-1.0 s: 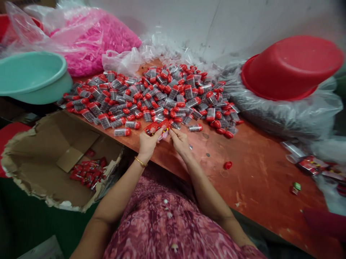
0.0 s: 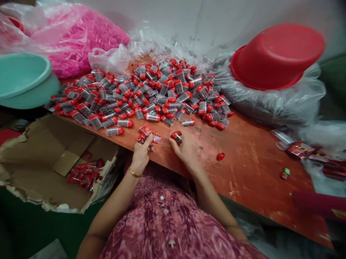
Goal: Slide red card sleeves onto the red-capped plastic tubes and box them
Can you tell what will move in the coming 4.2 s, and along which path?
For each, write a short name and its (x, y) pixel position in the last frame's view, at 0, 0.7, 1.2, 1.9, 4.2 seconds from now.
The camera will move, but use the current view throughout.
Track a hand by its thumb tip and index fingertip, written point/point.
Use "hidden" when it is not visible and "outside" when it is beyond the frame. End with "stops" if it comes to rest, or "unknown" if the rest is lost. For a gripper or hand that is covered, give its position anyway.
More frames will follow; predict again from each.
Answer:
red card sleeve: (152, 137) (155, 141) (154, 140) (159, 137) (159, 141)
red-capped plastic tube: (177, 137) (170, 150) (170, 147) (167, 143) (176, 138)
left hand: (156, 132)/(152, 140) (159, 138)/(154, 143) (164, 142)/(159, 147) (161, 136)/(159, 147) (159, 137)/(164, 138)
right hand: (171, 138)/(174, 135) (174, 156)/(173, 146) (171, 152)/(170, 144) (164, 148)/(167, 142) (160, 146)/(157, 150)

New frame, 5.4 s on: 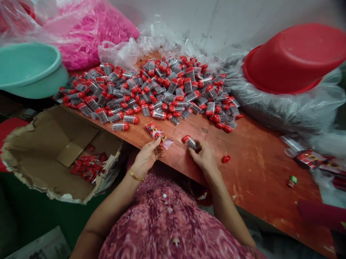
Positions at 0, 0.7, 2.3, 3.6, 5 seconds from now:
red card sleeve: (162, 140) (167, 144) (162, 134) (165, 136) hidden
red-capped plastic tube: (190, 142) (180, 152) (170, 143) (168, 142) hidden
left hand: (162, 137)/(161, 142) (169, 140)/(167, 145) (165, 136)/(166, 138) (173, 139)/(174, 143) unknown
right hand: (190, 148)/(191, 141) (182, 159)/(180, 146) (169, 149)/(170, 139) (168, 152)/(170, 140) (209, 122)/(215, 112)

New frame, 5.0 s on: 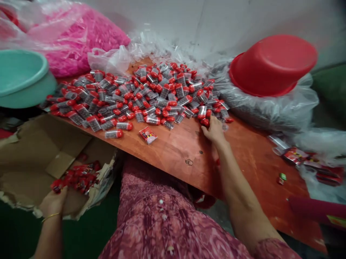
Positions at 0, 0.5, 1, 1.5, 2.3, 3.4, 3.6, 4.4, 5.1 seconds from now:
red card sleeve: (148, 135) (148, 135) (152, 135) (158, 144) (152, 144) (156, 144) (155, 144) (153, 142) (152, 144)
red-capped plastic tube: (205, 122) (174, 140) (176, 141) (176, 141) (176, 144) (167, 152) (161, 150) (155, 148) (157, 153)
right hand: (203, 126)/(208, 116) (175, 144)/(176, 135) (158, 141)/(156, 144) (164, 141)/(164, 151) (178, 149)/(178, 144) (172, 150)/(167, 151) (167, 150)/(162, 154) (162, 157)/(158, 156) (163, 153)/(158, 155)

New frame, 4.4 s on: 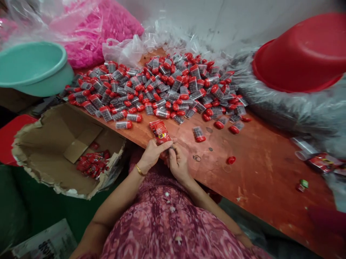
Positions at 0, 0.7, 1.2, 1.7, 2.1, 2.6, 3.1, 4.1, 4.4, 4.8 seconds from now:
red card sleeve: (162, 134) (161, 135) (159, 137) (77, 157) hidden hidden hidden hidden hidden hidden
red-capped plastic tube: (164, 140) (165, 145) (160, 141) (76, 157) hidden hidden hidden hidden hidden hidden
red card sleeve: hidden hidden hidden (158, 128) (158, 128) (160, 128) (160, 125) (172, 134) (168, 135) (165, 134)
red-capped plastic tube: (199, 135) (199, 135) (199, 135) (198, 131) (184, 140) (190, 142) stops
left hand: (174, 142)/(175, 140) (168, 138)/(171, 140) (168, 141)/(171, 141) (89, 155)/(81, 154) (158, 136)/(157, 127) (160, 132)/(162, 128) (159, 132)/(165, 128) (180, 129)/(175, 135) (168, 128)/(168, 132) (163, 130)/(161, 134)
right hand: (171, 149)/(165, 148) (172, 145)/(166, 148) (165, 147)/(169, 150) (198, 132)/(197, 130) (186, 142)/(184, 136) (172, 135)/(168, 133) (165, 126)/(164, 132) unknown

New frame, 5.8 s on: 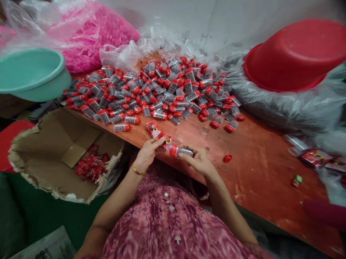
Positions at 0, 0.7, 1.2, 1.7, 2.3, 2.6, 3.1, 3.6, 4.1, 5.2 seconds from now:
red card sleeve: (164, 140) (165, 135) (163, 133) (160, 133) (92, 152) hidden hidden hidden hidden hidden
red-capped plastic tube: (181, 152) (177, 144) (173, 142) (168, 140) (92, 152) hidden hidden hidden hidden hidden
red card sleeve: hidden hidden hidden hidden (155, 129) (155, 129) (155, 129) (156, 131) (164, 129) (163, 136)
red-capped plastic tube: hidden hidden hidden hidden (206, 112) (194, 123) (187, 134) stops
left hand: (167, 138)/(167, 140) (175, 142)/(172, 141) (169, 137)/(169, 139) (170, 139)/(169, 139) (103, 156)/(98, 158) (117, 147)/(116, 143) (160, 135)/(160, 132) (158, 136)/(157, 127) (163, 133)/(162, 132) (167, 135)/(166, 140)
right hand: (178, 154)/(176, 152) (173, 145)/(173, 142) unknown

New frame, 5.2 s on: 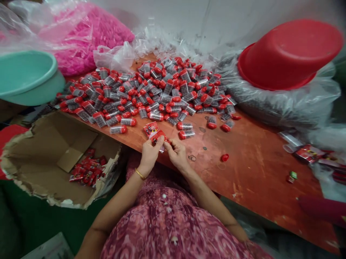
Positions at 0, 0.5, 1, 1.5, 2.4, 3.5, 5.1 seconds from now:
red card sleeve: (159, 138) (159, 139) (156, 137) (160, 143) (157, 138) (153, 136) (72, 168)
red-capped plastic tube: (187, 135) (187, 135) (186, 135) (178, 155) (167, 147) (159, 142) (71, 169)
left hand: (163, 137)/(163, 142) (165, 142)/(162, 144) (158, 136)/(158, 139) (163, 144)/(162, 144) (162, 141)/(164, 146) (164, 140)/(165, 144) (86, 166)/(81, 167)
right hand: (164, 142)/(165, 149) (164, 143)/(166, 152) (188, 138)/(186, 136) (181, 155)/(177, 157) (167, 148)/(166, 149) (164, 146)/(164, 149) (181, 128)/(183, 122)

